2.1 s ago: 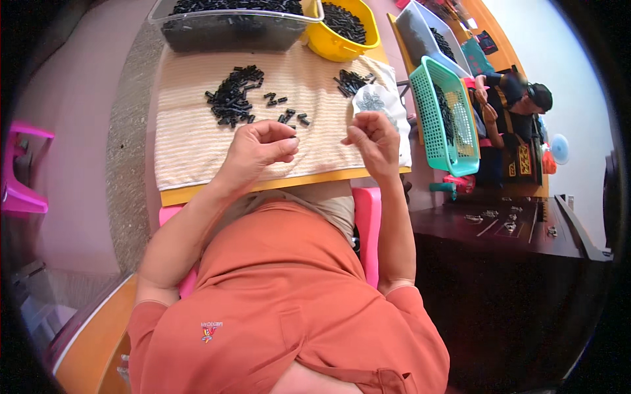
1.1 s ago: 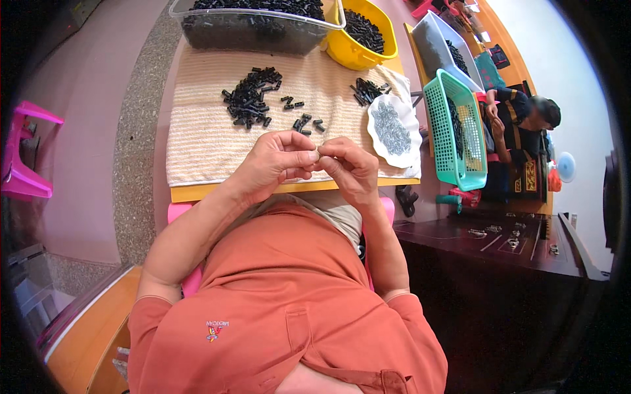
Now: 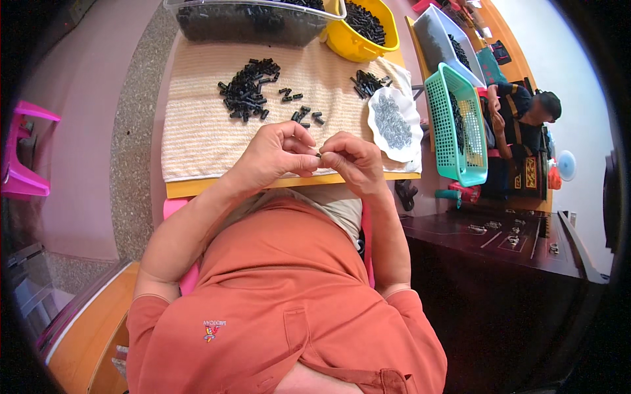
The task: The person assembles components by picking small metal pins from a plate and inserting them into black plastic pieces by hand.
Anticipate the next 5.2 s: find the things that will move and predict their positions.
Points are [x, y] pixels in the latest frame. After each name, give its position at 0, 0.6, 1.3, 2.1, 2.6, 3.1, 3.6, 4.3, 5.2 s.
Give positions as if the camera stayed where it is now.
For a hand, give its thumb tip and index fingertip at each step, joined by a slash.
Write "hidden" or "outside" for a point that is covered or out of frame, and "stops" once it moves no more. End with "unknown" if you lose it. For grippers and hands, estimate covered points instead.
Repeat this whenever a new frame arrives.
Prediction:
black plastic piece: [282, 91] [282, 91] [282, 91] [284, 91] [289, 92] [297, 96] [302, 116] [302, 129] [303, 135]
small metal pin: [318, 155] [307, 140] [283, 104] [270, 91] [270, 92] [285, 106] [292, 117] [299, 130] hidden
left hand: [316, 161]/[312, 147] [307, 145]/[303, 138] [282, 109]/[275, 104] [267, 96]/[261, 93] [268, 96]/[261, 94] [282, 110]/[279, 108] [288, 121]/[287, 116] [296, 133]/[291, 122] [299, 140]/[294, 127]
right hand: [325, 157]/[324, 156] [316, 158]/[312, 140] [319, 109]/[315, 98] [299, 95]/[289, 88] [296, 95]/[293, 91] [307, 107]/[302, 100] [309, 121]/[304, 112] [307, 136]/[303, 128] [308, 144]/[309, 131]

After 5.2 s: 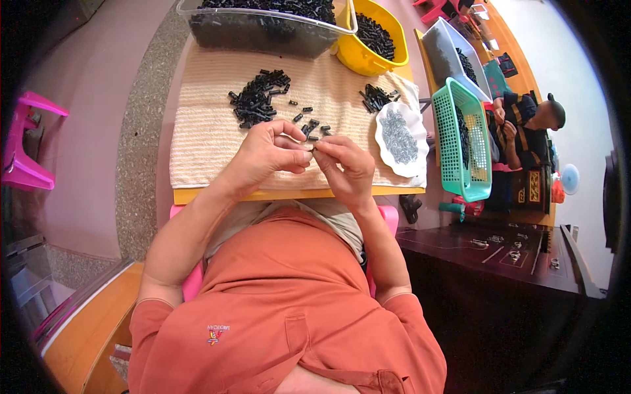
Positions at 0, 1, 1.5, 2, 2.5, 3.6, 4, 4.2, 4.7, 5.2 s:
black plastic piece: [313, 149] [312, 154] [317, 151] [399, 68] hidden hidden hidden hidden hidden hidden
black plastic piece: [307, 109] [307, 109] [307, 109] [307, 109] [307, 109] [307, 109] [311, 107] [308, 111] [300, 129] [306, 134]
left hand: [308, 153]/[303, 140] [308, 159]/[304, 146] [312, 156]/[304, 146] [308, 144]/[301, 141] [303, 136]/[299, 135] [275, 107]/[271, 105] [279, 110]/[275, 107] [288, 116]/[281, 113] [293, 123]/[291, 120] [299, 134]/[298, 129]
right hand: [316, 157]/[318, 144] [308, 163]/[316, 145] [312, 164]/[319, 143] [385, 76]/[399, 64] [374, 58]/[378, 52] [323, 113]/[312, 104] [319, 111]/[312, 103] [314, 119]/[311, 107] [305, 136]/[308, 128] [312, 138]/[312, 127]

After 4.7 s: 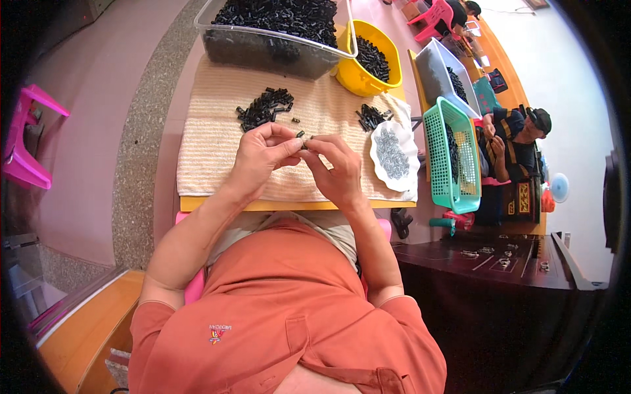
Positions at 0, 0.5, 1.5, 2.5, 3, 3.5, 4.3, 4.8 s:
black plastic piece: [305, 145] [310, 150] [306, 153] [313, 156] [314, 164] [317, 158] [316, 162] hidden
left hand: [296, 140]/[294, 137] [302, 150]/[300, 146] [305, 158]/[301, 149] [307, 155]/[304, 153] [307, 156]/[307, 153] [308, 158]/[307, 151] [308, 162]/[304, 156] [309, 165]/[304, 159]
right hand: [306, 152]/[310, 144] [313, 154]/[313, 144] [305, 167]/[307, 148] [305, 172]/[315, 146] [308, 174]/[318, 147] [317, 169]/[326, 149] [311, 174]/[321, 159] [391, 159]/[399, 144]

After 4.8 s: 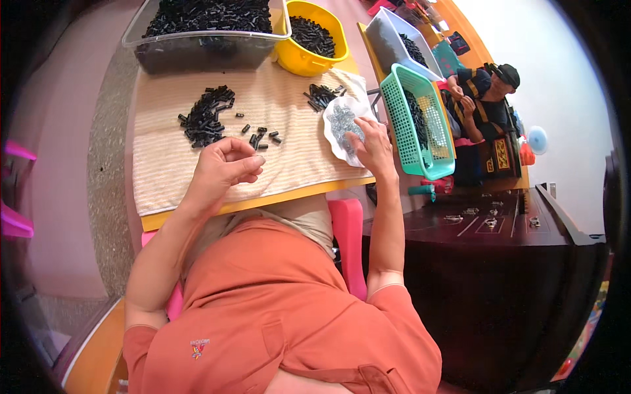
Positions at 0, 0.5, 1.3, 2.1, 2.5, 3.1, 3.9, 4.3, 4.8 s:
black plastic piece: [240, 115] [240, 115] [240, 115] [240, 115] [240, 115] [240, 115] [240, 115] [241, 113] [253, 111]
small metal pin: hidden hidden hidden hidden [269, 163] [269, 165] [237, 130] stops
right hand: [350, 135]/[357, 119] [351, 131]/[350, 125] [357, 133]/[356, 130] [343, 131]/[345, 131] [277, 164]/[278, 164] [274, 167]/[274, 170] [265, 124]/[262, 117] [246, 115]/[243, 109] [254, 118]/[249, 107]

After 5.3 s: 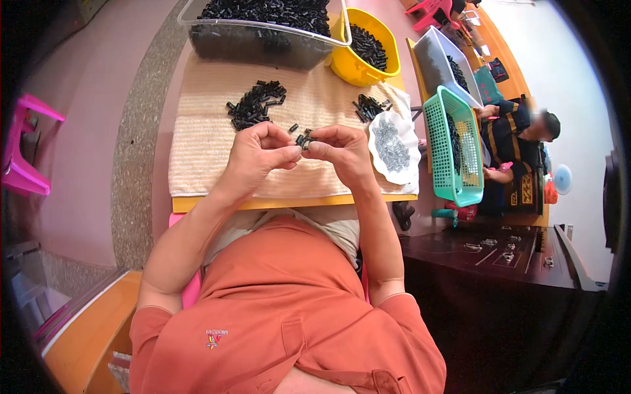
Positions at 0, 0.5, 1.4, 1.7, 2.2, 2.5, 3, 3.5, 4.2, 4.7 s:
black plastic piece: [306, 145] [305, 150] [311, 171] [312, 163] [312, 161] [305, 162] [312, 160] [358, 132] hidden hidden
left hand: [297, 148]/[289, 142] [300, 154]/[293, 147] [307, 171]/[303, 156] [306, 169]/[303, 154] [304, 163]/[299, 151] [301, 164]/[297, 148] [307, 163]/[304, 157] [307, 158]/[302, 156] [306, 163]/[301, 162] [307, 167]/[302, 163]
right hand: [311, 144]/[310, 135] [311, 155]/[307, 144] [315, 172]/[311, 165] [313, 172]/[310, 162] [304, 170]/[313, 151] [301, 169]/[309, 152] [306, 170]/[314, 150] [343, 137]/[359, 120] [399, 95]/[393, 89] outside

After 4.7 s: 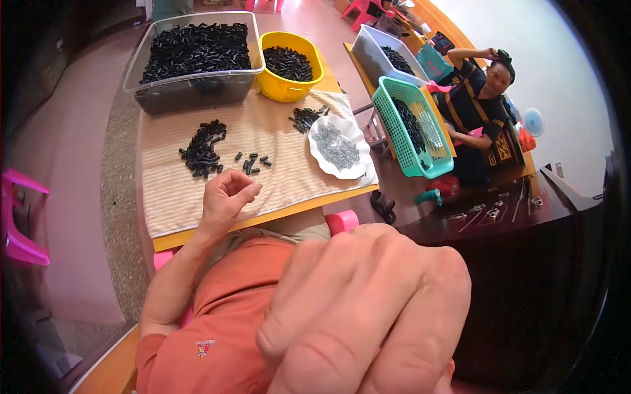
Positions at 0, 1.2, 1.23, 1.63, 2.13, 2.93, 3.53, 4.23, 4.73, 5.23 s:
left hand: [258, 187]/[253, 184] [254, 186]/[249, 186] [254, 186]/[249, 186] [256, 187]/[250, 186] [259, 192]/[254, 191] [263, 199]/[261, 198] [242, 220]/[239, 213] [198, 241]/[202, 225] stops
right hand: outside outside outside [357, 294]/[339, 281] [319, 187]/[319, 186] [396, 148]/[416, 135] [393, 192]/[412, 181] [301, 232]/[305, 224] [299, 229]/[302, 222] [296, 223]/[300, 220]

